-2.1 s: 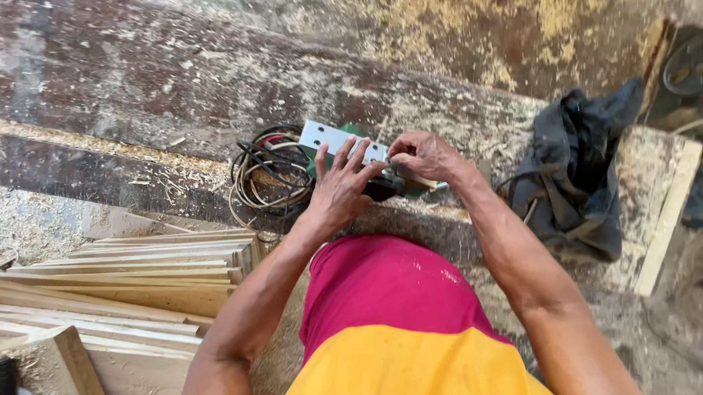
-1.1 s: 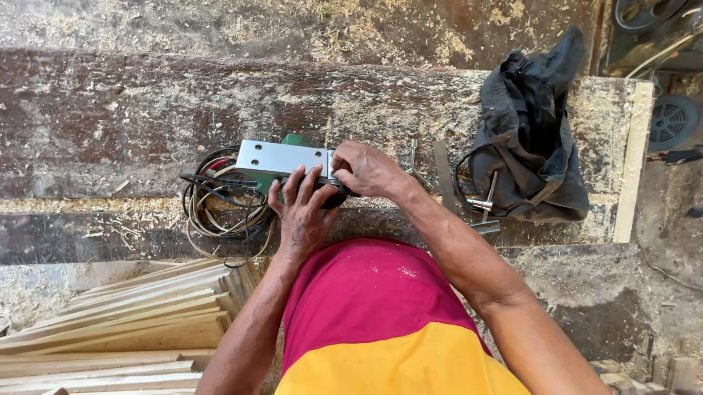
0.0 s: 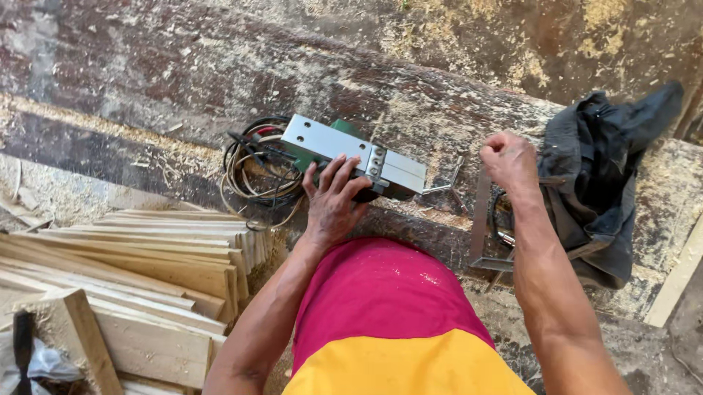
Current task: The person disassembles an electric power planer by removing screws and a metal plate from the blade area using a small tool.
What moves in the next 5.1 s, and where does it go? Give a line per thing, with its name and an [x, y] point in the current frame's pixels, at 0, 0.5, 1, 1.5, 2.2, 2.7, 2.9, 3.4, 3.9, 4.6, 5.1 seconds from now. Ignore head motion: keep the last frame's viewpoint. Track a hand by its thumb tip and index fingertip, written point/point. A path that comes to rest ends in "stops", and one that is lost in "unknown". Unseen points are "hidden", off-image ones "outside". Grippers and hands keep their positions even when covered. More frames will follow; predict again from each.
metal T-handle socket wrench: [450, 185] [450, 185] [450, 185] [450, 185] [450, 185] [450, 185] [450, 185] [450, 185] [450, 185] [466, 156] [393, 132]
left hand: [368, 200]/[366, 182] [363, 198]/[362, 181] [361, 198]/[360, 182] [362, 196]/[360, 182] [364, 196]/[360, 180] [362, 196]/[362, 180] [363, 196]/[361, 181] [361, 198]/[360, 180] [388, 161]/[378, 150] [377, 158]/[380, 157] [393, 150]/[395, 137]
right hand: [481, 148]/[483, 148] [376, 151]/[374, 154] [377, 151]/[376, 151] [375, 153]/[375, 156] [374, 149]/[381, 154] [371, 154]/[383, 156] [366, 150]/[382, 155] [372, 144]/[381, 154] [455, 192]/[461, 188] [479, 164]/[480, 165] [413, 137]/[416, 134]

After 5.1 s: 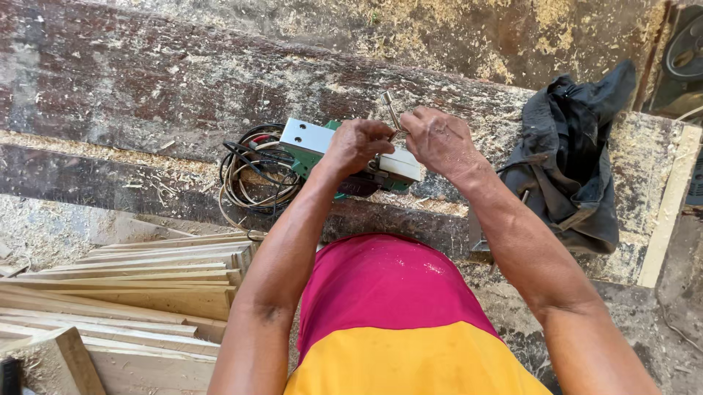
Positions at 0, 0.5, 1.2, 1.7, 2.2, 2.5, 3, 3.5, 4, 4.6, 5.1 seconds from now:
metal T-handle socket wrench: [395, 123] [392, 130] [382, 129] [378, 132] [384, 138] [388, 132] [381, 129] [369, 130] [371, 129] [373, 130] [385, 134]
left hand: [391, 146]/[392, 135] [388, 146]/[388, 142] [386, 139]/[386, 145] [387, 143]/[387, 139] [389, 146]/[389, 148] [388, 144]/[390, 151] [388, 145]/[389, 146] stops
right hand: [409, 132]/[412, 129] [404, 139]/[393, 115] [393, 140]/[383, 111] [386, 123]/[348, 85] [406, 128]/[375, 111] [407, 111]/[413, 84] [392, 109]/[404, 86] [402, 115]/[428, 118] [411, 123]/[377, 115] [403, 115]/[387, 103] [400, 110]/[417, 103]

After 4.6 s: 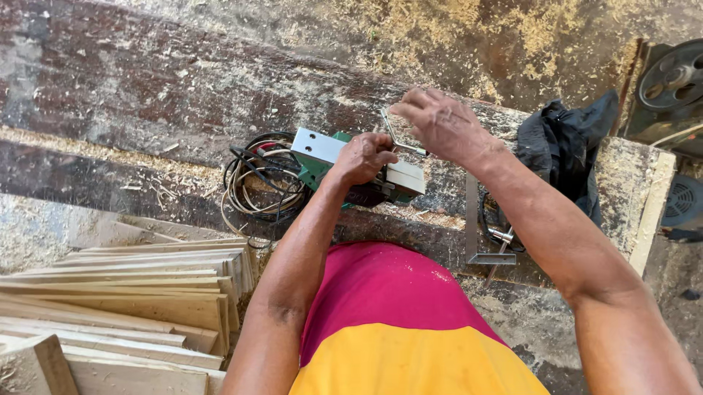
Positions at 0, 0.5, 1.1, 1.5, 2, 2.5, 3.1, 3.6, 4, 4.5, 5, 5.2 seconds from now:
metal T-handle socket wrench: [393, 139] [405, 144] [398, 143] [395, 148] [402, 146] [399, 144] [400, 149] [396, 140] [397, 140] [446, 170] [466, 180] [466, 180]
left hand: [397, 158]/[394, 155] [397, 158]/[397, 157] [396, 158]/[396, 157] [392, 151]/[395, 161] [395, 154]/[396, 159] [398, 155]/[398, 159] [396, 159]/[396, 154] [395, 158]/[395, 154] [400, 154]/[401, 154] [382, 200]/[372, 178] stops
right hand: [412, 128]/[397, 115] [409, 123]/[425, 117] [412, 125]/[409, 92] [413, 134]/[396, 119] [406, 129]/[405, 108] [415, 146]/[401, 118] [412, 112]/[433, 86] [418, 116]/[432, 98] [411, 148]/[411, 126] [448, 163]/[453, 174] [382, 160]/[382, 160] [378, 155]/[388, 157]

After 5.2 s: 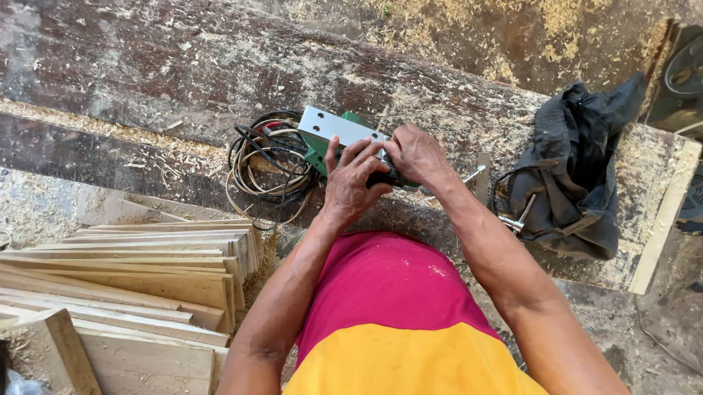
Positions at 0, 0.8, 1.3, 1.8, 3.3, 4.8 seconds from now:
right hand: [388, 143]/[398, 145] [389, 145]/[395, 146] [389, 143]/[396, 147] [392, 146]/[396, 147] [391, 148]/[393, 150] [401, 162]/[393, 130]

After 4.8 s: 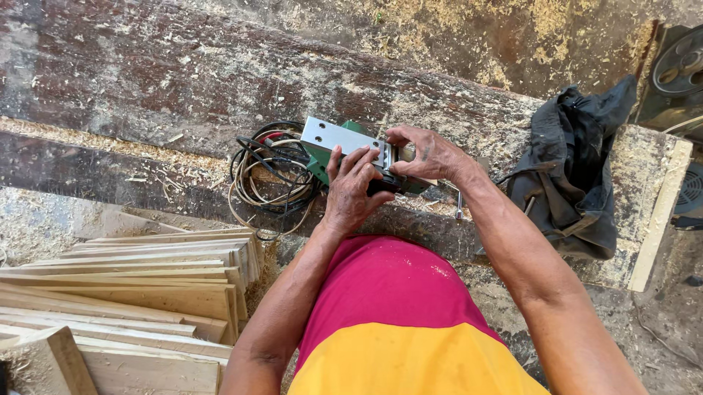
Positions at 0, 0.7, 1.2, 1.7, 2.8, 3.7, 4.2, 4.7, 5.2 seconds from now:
right hand: [397, 168]/[388, 136] [398, 155]/[394, 136] [390, 145]/[397, 148] [390, 147]/[398, 150] [398, 170]/[391, 133] [398, 168]/[390, 142] [398, 169]/[393, 143] [398, 168]/[388, 138] [404, 164]/[392, 136]

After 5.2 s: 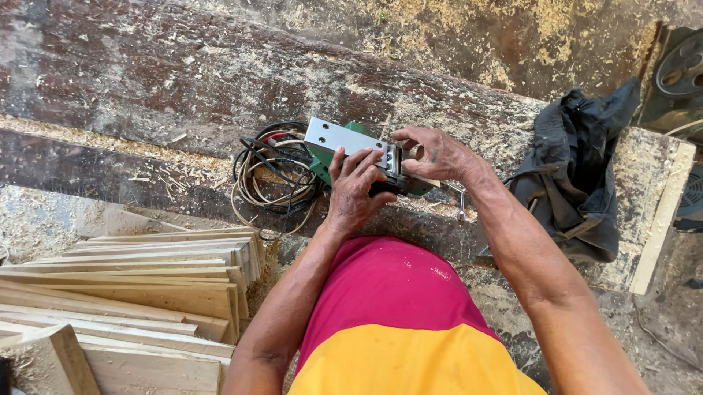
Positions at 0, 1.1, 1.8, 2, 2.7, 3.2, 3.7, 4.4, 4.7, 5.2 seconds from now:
right hand: [407, 166]/[395, 138] [403, 170]/[399, 148] [404, 171]/[400, 150] [403, 170]/[393, 140] [402, 172]/[397, 148] [401, 173]/[398, 149] [402, 173]/[399, 150] [398, 160]/[400, 157] [400, 159]/[398, 158] [401, 168]/[397, 167]

